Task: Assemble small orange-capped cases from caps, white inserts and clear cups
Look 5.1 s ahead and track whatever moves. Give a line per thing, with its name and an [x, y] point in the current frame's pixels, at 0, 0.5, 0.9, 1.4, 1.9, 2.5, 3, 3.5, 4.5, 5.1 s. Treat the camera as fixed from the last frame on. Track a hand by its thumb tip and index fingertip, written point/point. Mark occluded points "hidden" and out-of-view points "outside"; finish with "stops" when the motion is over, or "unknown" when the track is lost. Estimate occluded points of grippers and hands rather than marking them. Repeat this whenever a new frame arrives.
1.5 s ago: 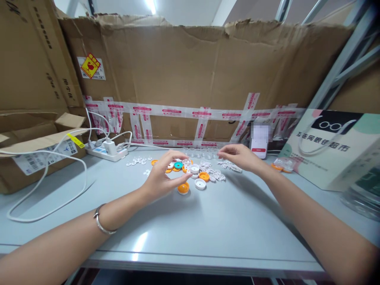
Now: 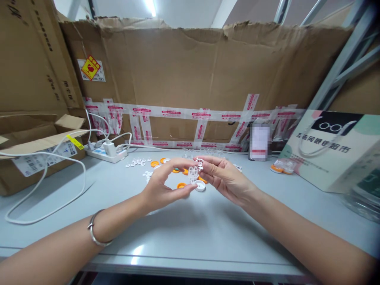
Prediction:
white plastic holder insert: [194, 174] [187, 168] [191, 170] [193, 173] [192, 176] [191, 175] [193, 166] [188, 175] [184, 184] [182, 184]
white lattice basket clip: [199, 164] [198, 167] [195, 170] [194, 172] [193, 175] hidden hidden hidden hidden hidden
left hand: [194, 186]/[196, 165] [191, 178]/[188, 165] [194, 179]/[195, 162] [196, 183]/[196, 168] [198, 186]/[195, 170] [195, 181]/[195, 169] [191, 179]/[191, 166] [186, 199]/[182, 186] [188, 198]/[187, 189] [189, 198]/[186, 189]
right hand: [201, 163]/[197, 159] [199, 163]/[197, 162] [195, 167]/[194, 165] [195, 170]/[194, 170] [195, 170]/[192, 171] [191, 171]/[189, 172] [195, 165]/[193, 164] [187, 176]/[187, 173] [185, 185]/[181, 185] [184, 187]/[181, 186]

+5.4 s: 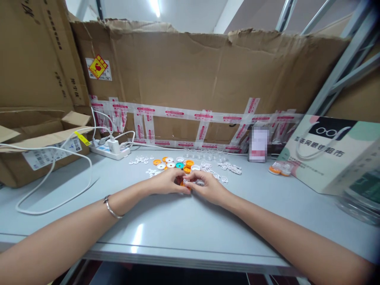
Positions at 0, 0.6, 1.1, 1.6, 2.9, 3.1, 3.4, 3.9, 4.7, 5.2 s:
white plastic holder insert: [186, 181] [186, 181] [186, 180] [187, 180] [187, 181] [187, 181] [188, 180] [196, 164] [194, 169] [194, 166]
orange cap: [185, 187] [186, 185] [185, 185] [186, 185] [188, 186] [187, 186] [187, 184] [194, 168] [195, 174] [193, 171]
clear plastic cup: hidden hidden [222, 156] [210, 151] [188, 178] [188, 178] [188, 177] [197, 163] [195, 168] [195, 164]
left hand: [192, 193]/[188, 187] [189, 190]/[186, 188] [189, 190]/[184, 188] [191, 190]/[184, 188] [190, 192]/[190, 187] [190, 192]/[189, 185] [191, 193]/[188, 183] [198, 171]/[198, 169] [202, 178]/[197, 172] [200, 174]/[194, 172]
right hand: [187, 184]/[184, 183] [225, 151]/[223, 151] [219, 158]/[218, 158] [213, 150]/[212, 146] [188, 181]/[184, 179] [188, 181]/[184, 179] [189, 179]/[187, 177] [201, 162]/[199, 157] [195, 166]/[195, 162] [196, 166]/[199, 155]

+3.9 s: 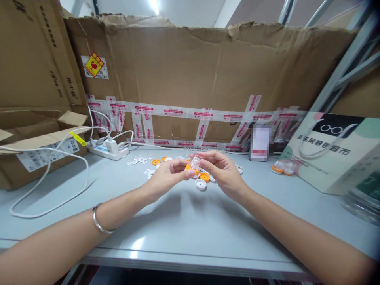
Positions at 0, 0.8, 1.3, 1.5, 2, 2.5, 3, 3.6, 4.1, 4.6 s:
white plastic holder insert: [195, 165] [193, 170] [193, 166] [190, 162] [189, 158] [188, 158] [215, 147] hidden hidden hidden
orange cap: [192, 169] [193, 176] [191, 172] [189, 169] [189, 165] [188, 165] [212, 153] [261, 168] hidden hidden
clear plastic cup: [195, 163] [193, 168] [193, 164] [190, 160] [188, 156] [187, 156] [215, 145] [262, 161] hidden hidden
left hand: [197, 172]/[197, 170] [202, 179]/[196, 173] [199, 175]/[193, 172] [196, 170]/[193, 166] [191, 166]/[192, 163] [192, 167]/[192, 162] [192, 169]/[192, 159] [187, 166]/[192, 162] [172, 148]/[174, 145] [154, 155]/[154, 156]
right hand: [200, 162]/[198, 156] [193, 166]/[194, 162] [194, 167]/[198, 155] [200, 160]/[201, 155] [193, 169]/[195, 163] [195, 168]/[195, 162] [210, 149]/[212, 150] [258, 166]/[259, 162] [264, 164]/[264, 159] [231, 151]/[232, 149]

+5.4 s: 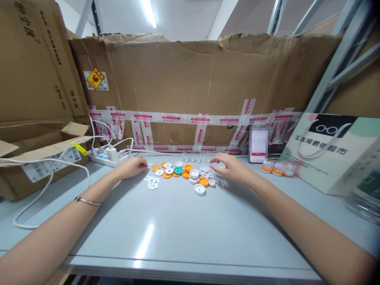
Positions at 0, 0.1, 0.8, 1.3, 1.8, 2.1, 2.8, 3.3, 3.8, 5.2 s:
small white gear peg: [146, 167] [147, 167] [191, 199] [188, 200] [188, 200] [188, 200] hidden hidden hidden hidden
white round cap: [169, 170] [169, 170] [169, 170] [169, 170] [170, 170] [182, 175] [189, 199] [188, 199] stops
left hand: [148, 168]/[147, 169] [149, 166]/[147, 167] [191, 197]/[192, 200] [178, 173]/[176, 177] [169, 172]/[168, 174] [177, 177]/[178, 181] [185, 198]/[188, 205] [150, 171]/[152, 174] [133, 181]/[134, 183] [133, 182]/[135, 185]
right hand: [212, 166]/[210, 166] [212, 166]/[210, 166] [211, 173]/[205, 175] [207, 173]/[202, 176] [205, 171]/[201, 174] [205, 171]/[201, 173] [193, 204]/[189, 195] [191, 204]/[189, 196] [189, 204]/[189, 200] [189, 204]/[187, 199]

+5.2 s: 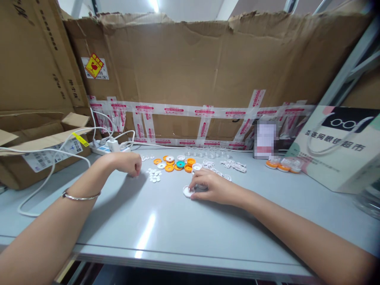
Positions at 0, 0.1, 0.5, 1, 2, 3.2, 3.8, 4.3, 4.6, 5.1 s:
left hand: [134, 175]/[136, 178] [134, 175]/[136, 178] [134, 175]/[136, 178] [135, 175]/[135, 179] [188, 187]/[187, 189] [180, 176]/[182, 177] [182, 195]/[187, 184] [177, 192]/[187, 186] [178, 194]/[189, 185] [179, 195]/[190, 186]
right hand: [191, 198]/[190, 193] [191, 198]/[190, 193] [191, 198]/[190, 193] [191, 198]/[190, 193] [189, 196]/[188, 189] [191, 190]/[187, 180] [193, 193]/[189, 183] [192, 188]/[189, 184] stops

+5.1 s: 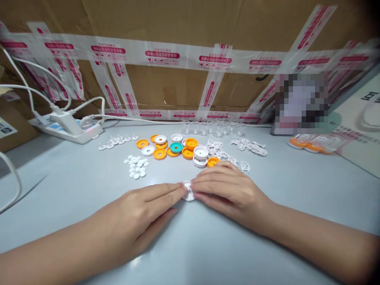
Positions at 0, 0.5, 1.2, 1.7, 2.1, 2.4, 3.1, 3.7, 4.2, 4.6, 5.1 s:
tiny white gear: hidden hidden hidden hidden hidden hidden [142, 172] [183, 189] [184, 191] stops
left hand: [174, 212]/[195, 194] [173, 212]/[195, 193] [174, 214]/[195, 194] [173, 214]/[192, 194] [172, 214]/[194, 196] [168, 208]/[188, 191] [136, 173]/[138, 176] [181, 192]/[184, 197] [186, 190]/[181, 197] [185, 191]/[179, 193] [176, 195]/[184, 198]
right hand: [199, 194]/[190, 191] [199, 195]/[191, 191] [199, 197]/[192, 195] [200, 197]/[190, 194] [198, 198]/[191, 196] [199, 198]/[189, 196] [199, 201]/[189, 192] [193, 206]/[180, 186] [194, 208]/[183, 189] stops

